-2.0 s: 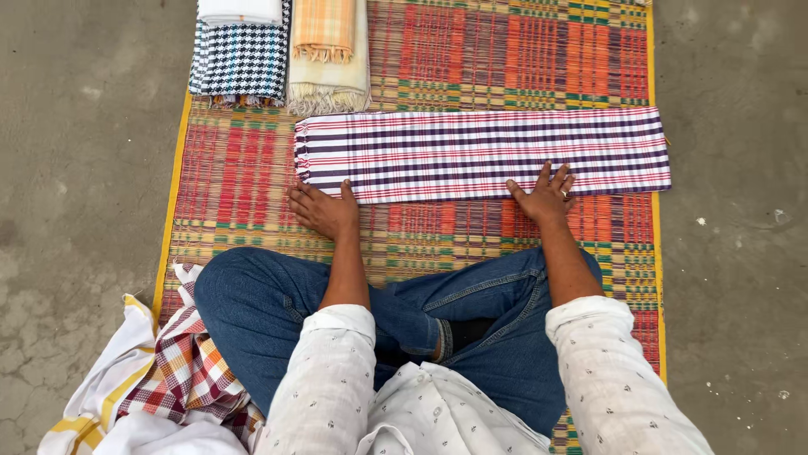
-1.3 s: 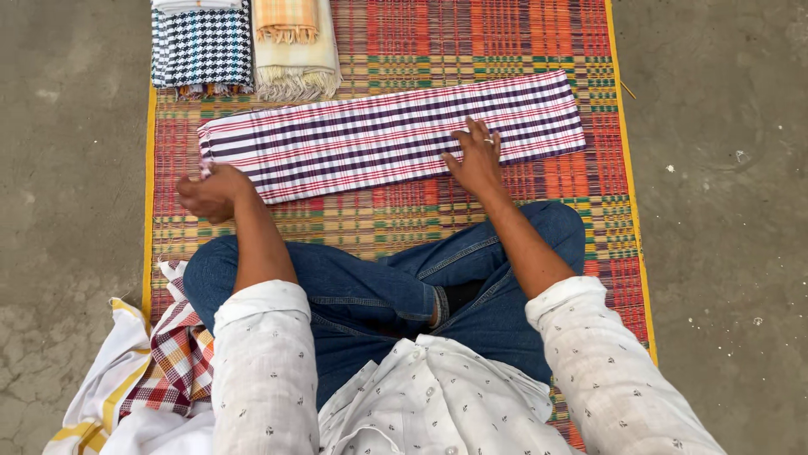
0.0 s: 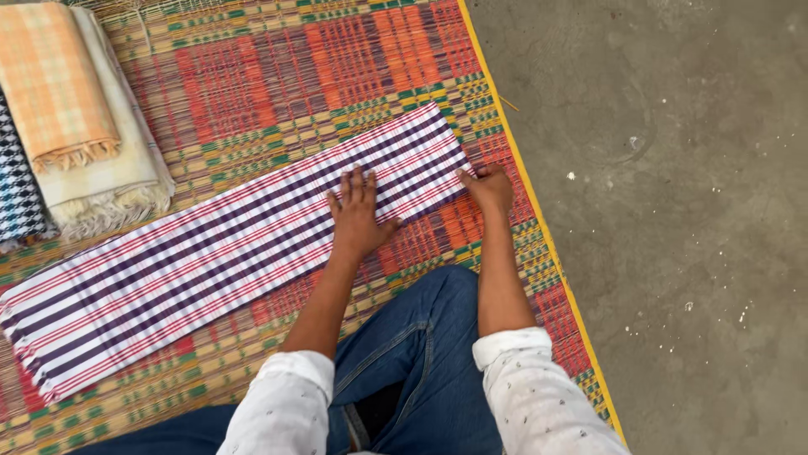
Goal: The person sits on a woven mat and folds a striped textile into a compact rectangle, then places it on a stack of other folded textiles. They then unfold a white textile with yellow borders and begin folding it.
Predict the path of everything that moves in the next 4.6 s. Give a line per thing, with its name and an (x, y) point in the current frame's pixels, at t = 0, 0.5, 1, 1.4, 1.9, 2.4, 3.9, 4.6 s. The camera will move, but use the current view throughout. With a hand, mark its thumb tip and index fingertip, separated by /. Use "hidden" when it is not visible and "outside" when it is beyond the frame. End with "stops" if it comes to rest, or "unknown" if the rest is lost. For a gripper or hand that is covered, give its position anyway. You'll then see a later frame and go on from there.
purple and red striped white cloth: (240, 253) (236, 258) (240, 255) (221, 265) (220, 259) (215, 261) (226, 267) (226, 267)
left hand: (396, 223)/(368, 173) (415, 229)/(401, 142) (418, 202)/(394, 145) (366, 165)/(341, 156) (336, 155)/(328, 150) (334, 155)/(325, 150) (399, 217)/(356, 170) (384, 245)/(351, 163)
right hand: (459, 174)/(482, 176) (454, 177)/(467, 181) (440, 175)/(446, 155) (397, 220)/(386, 196) (378, 230)/(363, 206) (367, 244)/(363, 212) (355, 174)/(357, 143) (366, 195)/(386, 154)

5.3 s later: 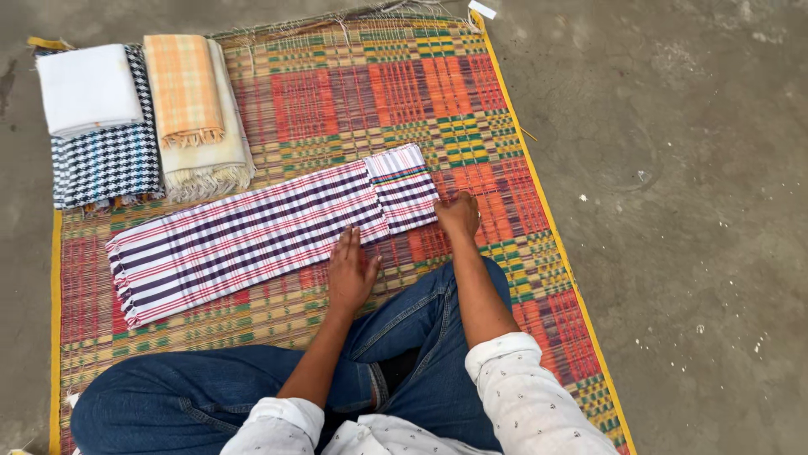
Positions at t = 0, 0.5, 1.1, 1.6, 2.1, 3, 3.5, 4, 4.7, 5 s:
purple and red striped white cloth: (274, 235) (277, 238) (253, 243) (241, 253) (242, 246) (244, 243) stops
left hand: (379, 257)/(354, 229) (393, 246)/(375, 178) (365, 203)/(344, 169) (326, 189)/(323, 179) (306, 190)/(300, 165) (339, 215)/(336, 195) (362, 245)/(341, 216) (366, 245)/(340, 220) (363, 253)/(353, 228) (359, 253)/(344, 225)
right hand: (434, 202)/(457, 195) (418, 206)/(433, 202) (380, 216)/(379, 188) (348, 251)/(344, 201) (354, 239)/(334, 229) (348, 220)/(348, 216) (329, 222)/(333, 192) (318, 179)/(339, 146) (298, 192)/(292, 167) (344, 193)/(362, 171)

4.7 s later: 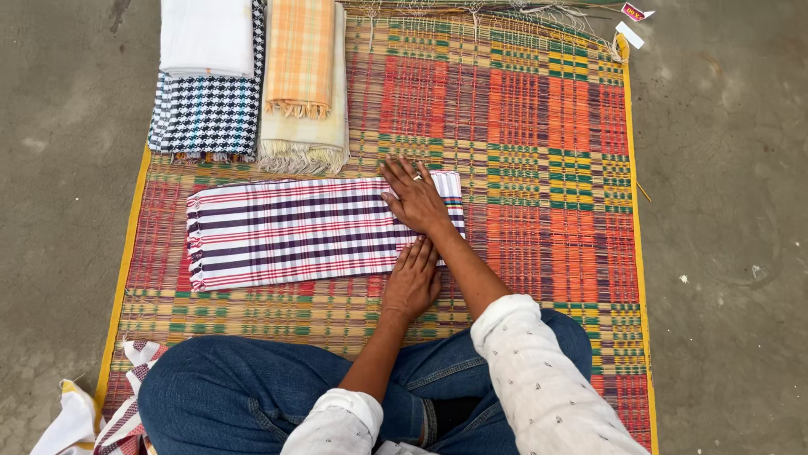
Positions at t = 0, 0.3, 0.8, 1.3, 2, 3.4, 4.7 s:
purple and red striped white cloth: (324, 230) (324, 230) (332, 250) (356, 258) (317, 252) (304, 247) (298, 245)
left hand: (436, 274)/(432, 245) (433, 274)/(424, 240) (427, 287)/(405, 251) (371, 239)/(369, 222) (357, 211)/(335, 206) (338, 233)/(333, 194) (351, 221)/(346, 192)
right hand: (385, 194)/(385, 165) (431, 205)/(453, 184) (451, 249)/(471, 239) (441, 253)/(455, 245) (408, 288)/(394, 255) (342, 232)/(361, 186) (356, 268)/(374, 232)

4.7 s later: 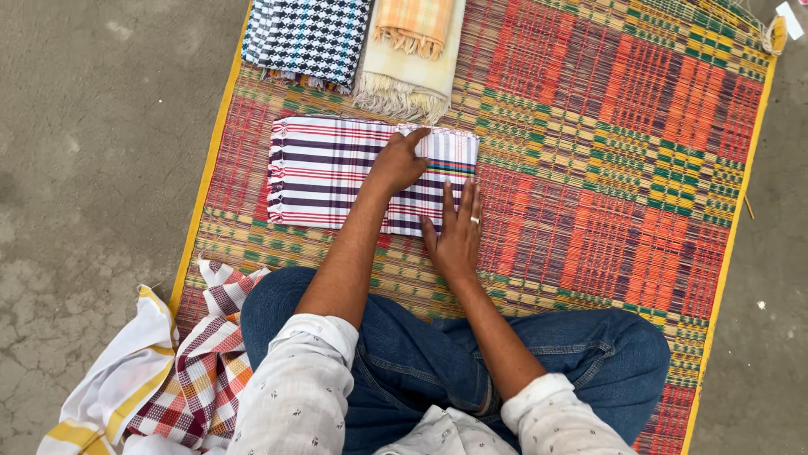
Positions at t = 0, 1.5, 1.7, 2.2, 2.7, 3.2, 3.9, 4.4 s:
purple and red striped white cloth: (371, 176) (424, 206) stops
left hand: (424, 162)/(424, 129) (433, 158)/(423, 143) (410, 173)/(408, 150) (410, 170)/(409, 149) (413, 161)/(408, 141) (408, 159)/(388, 150) (390, 164)/(376, 148) (434, 137)/(441, 150)
right hand: (422, 213)/(451, 179) (455, 255)/(453, 218) (455, 259)/(441, 221) (457, 261)/(435, 224) (435, 260)/(424, 228) (426, 256)/(409, 228) (413, 259)/(389, 238) (377, 214)/(375, 187)

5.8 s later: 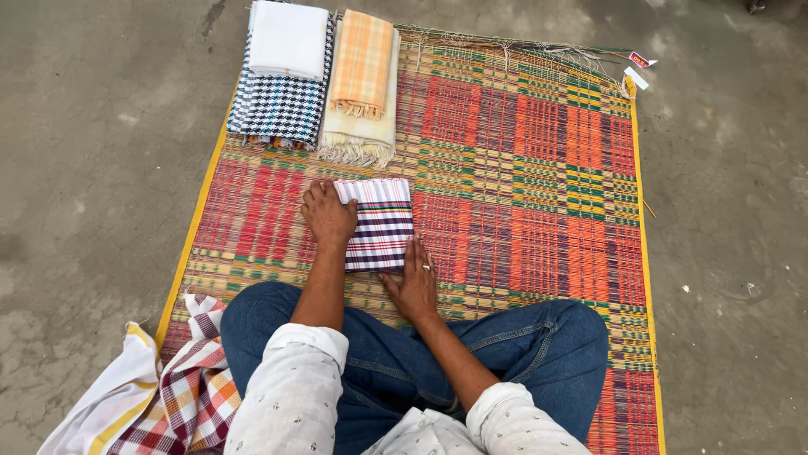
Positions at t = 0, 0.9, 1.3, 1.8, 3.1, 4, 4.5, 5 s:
left hand: (353, 199)/(327, 184) (335, 235)/(330, 239) (341, 230)/(338, 236) (365, 217)/(372, 226) (351, 221)/(340, 205) (386, 198)/(384, 185) (379, 204)/(369, 185) (375, 214)/(371, 182)
right hand: (381, 275)/(410, 237) (410, 270)/(424, 241) (408, 243)/(408, 236) (395, 264)/(398, 248) (379, 213)/(383, 192) (364, 229)/(369, 203) (377, 207)/(378, 181) (377, 210)/(375, 180)

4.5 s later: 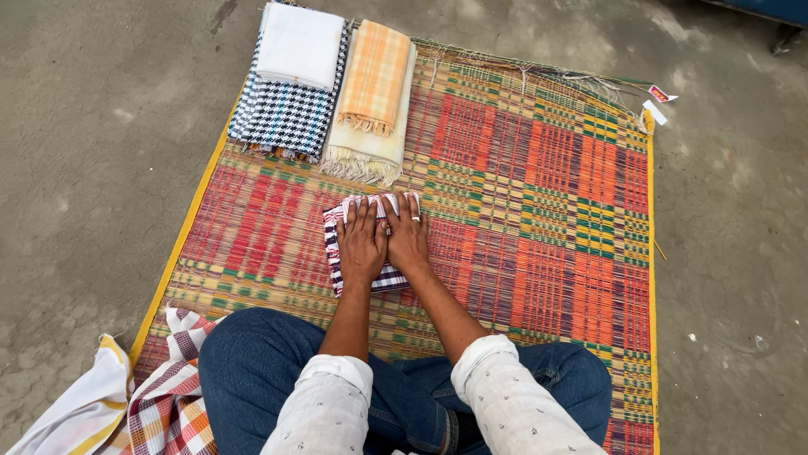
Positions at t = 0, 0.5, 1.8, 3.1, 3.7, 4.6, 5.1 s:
purple and red striped white cloth: (374, 243) (374, 243) (370, 254) (434, 273) (428, 253) stops
left hand: (382, 222)/(373, 201) (377, 231)/(375, 197) (384, 314)/(389, 260) (414, 275)/(385, 242) (411, 262)/(403, 214) (396, 255)/(392, 215) (404, 248)/(376, 235)
right hand: (380, 224)/(383, 198) (380, 228)/(380, 197) (398, 291)/(426, 271) (463, 264)/(466, 249) (481, 265)/(484, 275) (464, 277)/(470, 290) (464, 264)/(477, 263)

